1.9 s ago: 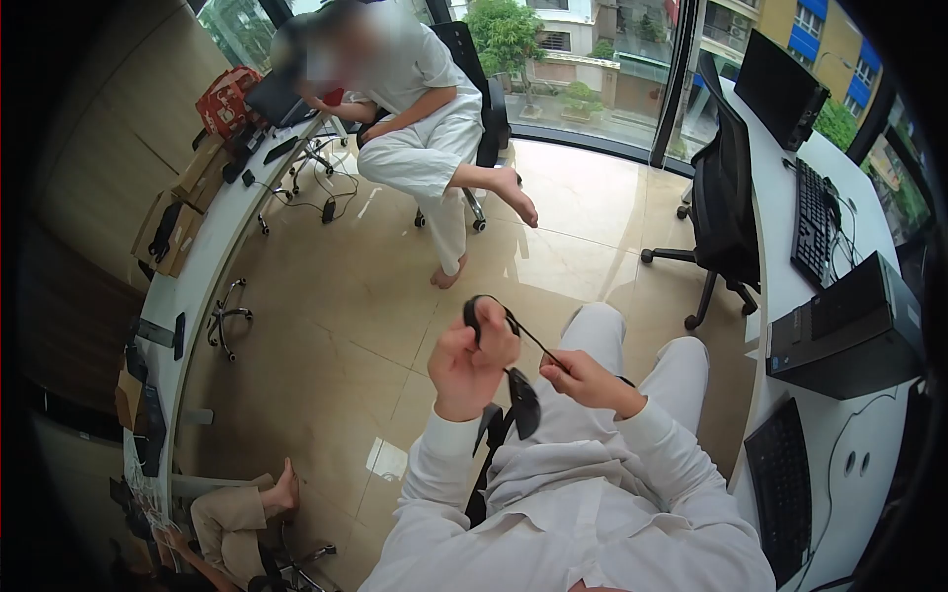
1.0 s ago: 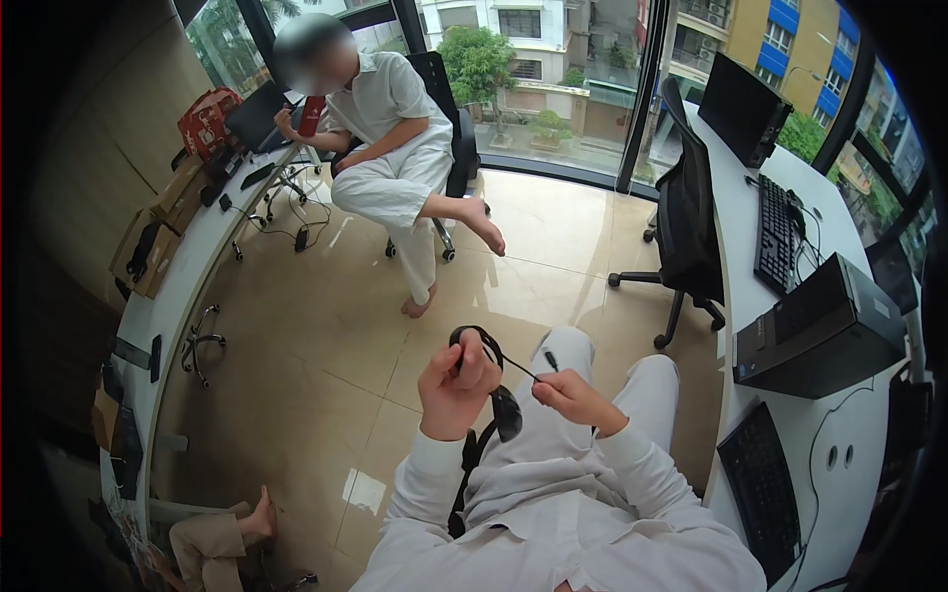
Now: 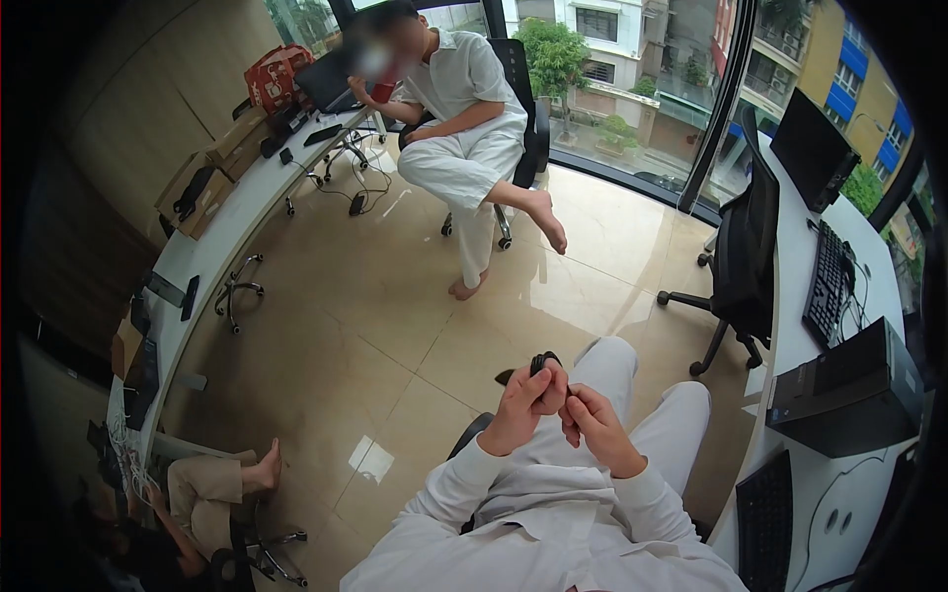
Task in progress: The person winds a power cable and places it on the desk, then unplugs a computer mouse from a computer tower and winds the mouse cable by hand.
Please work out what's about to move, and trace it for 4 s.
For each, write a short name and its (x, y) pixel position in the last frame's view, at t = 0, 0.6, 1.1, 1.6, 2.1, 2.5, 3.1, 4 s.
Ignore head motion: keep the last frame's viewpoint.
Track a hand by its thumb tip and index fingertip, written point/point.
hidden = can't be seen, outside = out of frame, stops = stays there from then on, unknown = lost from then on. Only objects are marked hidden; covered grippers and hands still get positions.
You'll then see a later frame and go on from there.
black wired computer mouse: (521, 371) (554, 372) (593, 448) (541, 443) (510, 463) (483, 453) (454, 430) (482, 436)
left hand: (541, 369)/(557, 391) (565, 370)/(575, 382) (599, 389)/(601, 413) (537, 388)/(543, 412) (518, 395)/(518, 422) (458, 386)/(458, 411) (431, 370)/(442, 394) (461, 361)/(472, 388)
right hand: (572, 397)/(553, 398) (580, 424)/(580, 383) (619, 401)/(620, 390) (560, 404)/(552, 394) (524, 404)/(498, 394) (515, 395)/(504, 387) (480, 389)/(472, 378) (516, 369)/(514, 367)

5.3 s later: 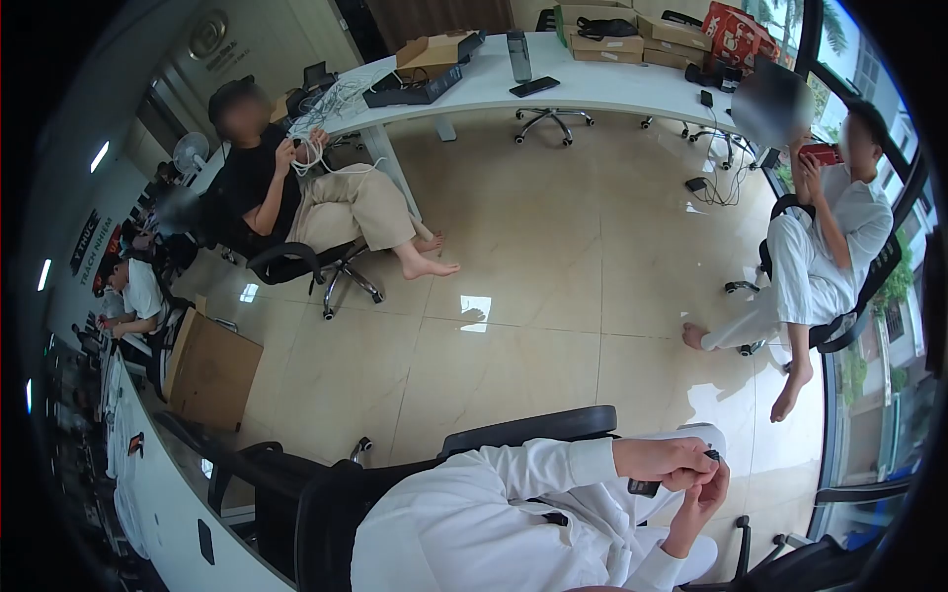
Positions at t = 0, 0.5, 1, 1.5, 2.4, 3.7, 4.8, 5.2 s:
black wired computer mouse: (644, 485) (636, 480) (632, 469) (646, 496) (715, 466) (642, 475) (647, 476) (641, 483)
left hand: (714, 465)/(689, 481) (709, 458)/(684, 471) (702, 430)/(683, 445) (713, 465)/(687, 471) (716, 481)/(695, 489) (707, 430)/(685, 447) (711, 466)/(684, 474) (705, 486)/(682, 495)
right hand: (698, 480)/(713, 456) (718, 468)/(715, 444) (758, 476)/(764, 464) (718, 478)/(711, 467) (728, 467)/(727, 460) (713, 452)/(702, 457) (721, 465)/(700, 437) (722, 472)/(696, 468)

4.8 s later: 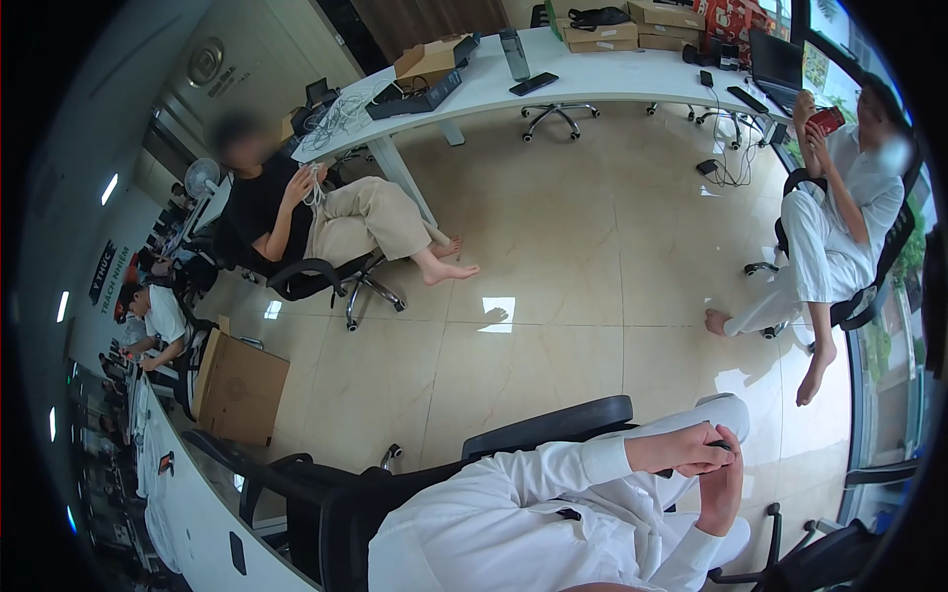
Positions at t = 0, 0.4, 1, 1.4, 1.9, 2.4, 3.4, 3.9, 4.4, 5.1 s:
black wired computer mouse: (667, 471) (661, 477) (724, 445) (726, 455) (667, 472) (642, 472) (659, 464) (711, 438) (729, 459) (729, 453)
left hand: (730, 458)/(704, 467) (725, 479)/(702, 488) (728, 461)/(705, 470) (735, 459)/(708, 471) (725, 443)/(706, 461) (717, 442)/(703, 459) (709, 430)/(719, 432) (715, 443)/(724, 430) (727, 455)/(740, 444) (721, 454)/(737, 432)
right hand: (741, 456)/(720, 428) (744, 463)/(717, 459) (748, 451)/(739, 445) (742, 462)/(744, 450) (725, 463)/(727, 453) (729, 451)/(734, 441) (719, 445)/(727, 438) (718, 449)/(728, 443) (733, 464)/(743, 458) (736, 453)/(753, 432)

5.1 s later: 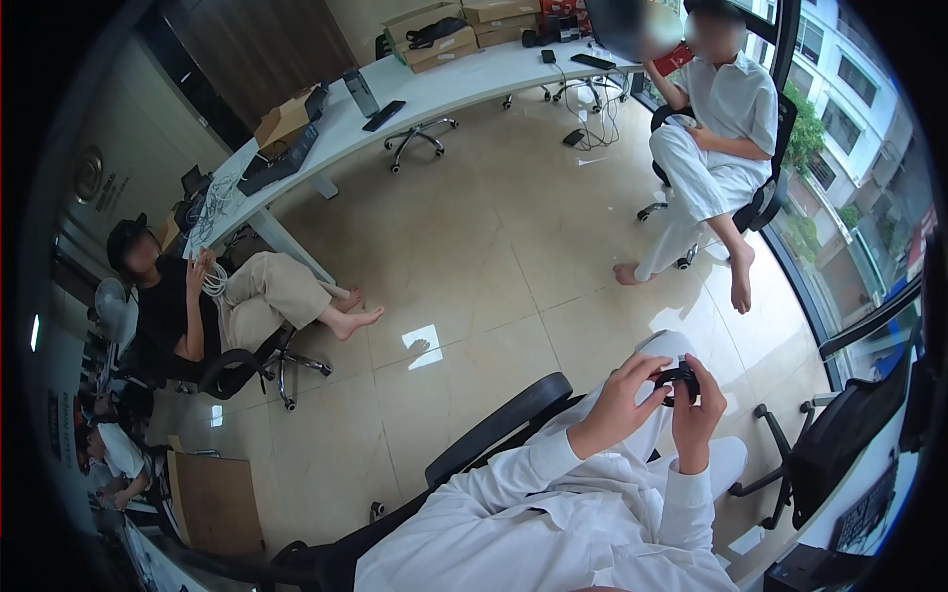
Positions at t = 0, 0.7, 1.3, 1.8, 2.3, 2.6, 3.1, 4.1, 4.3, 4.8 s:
black wired computer mouse: (671, 383) (637, 364) (668, 403) (669, 385) (702, 383) (653, 387) (636, 373) (694, 389) (690, 393) (655, 382)
left hand: (663, 388)/(669, 362) (647, 368)/(645, 345) outside (579, 590)/outside (648, 449)/(644, 441) (623, 394)/(620, 389) (635, 389)/(619, 364) (683, 391)/(692, 369) (682, 395)/(692, 369) (655, 396)/(657, 349)
right hand: (680, 380)/(687, 355) (696, 368)/(707, 348) (727, 386)/(738, 371) (726, 400)/(739, 383) (701, 380)/(711, 361) (670, 377)/(674, 355) (649, 367)/(650, 346) (703, 396)/(701, 374) (702, 393)/(699, 376) (670, 381)/(667, 375)

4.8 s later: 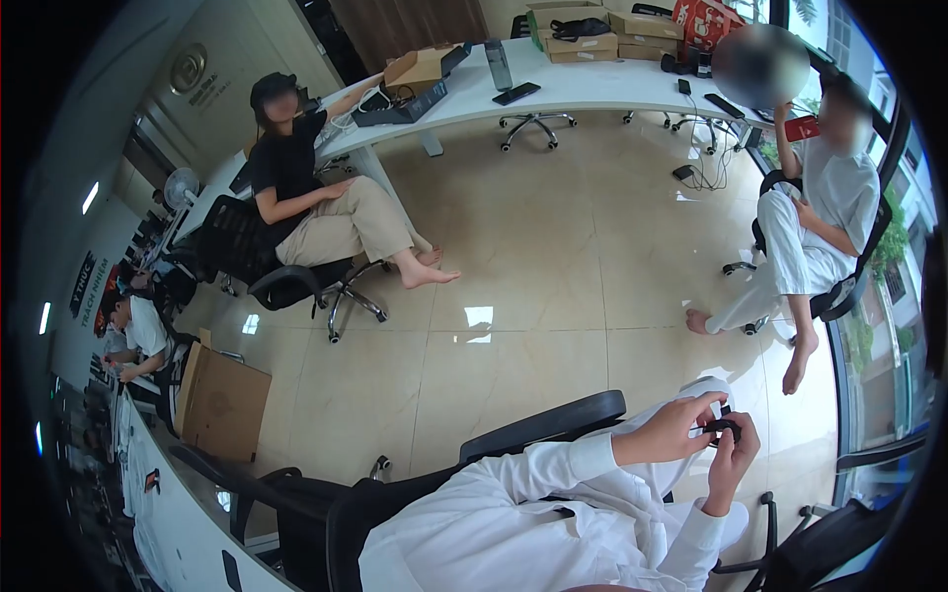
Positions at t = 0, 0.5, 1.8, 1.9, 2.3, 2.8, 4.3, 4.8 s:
black wired computer mouse: (714, 426) (665, 405) (761, 545) (757, 558) (739, 515) (691, 441) (749, 460) (759, 514)
left hand: (710, 440)/(726, 397) (706, 429)/(718, 387) (762, 532)/(780, 526) (758, 546)/(776, 543) (759, 355)/(764, 327) (714, 385)/(722, 370) (749, 476)/(765, 455) (757, 527)/(776, 513)
right hand: (726, 430)/(725, 424) (717, 422)/(718, 409) (754, 550)/(765, 542) (751, 562)/(762, 557) (761, 546)/(766, 537) (748, 468)/(750, 459) (757, 475)/(765, 463) (762, 532)/(770, 524)

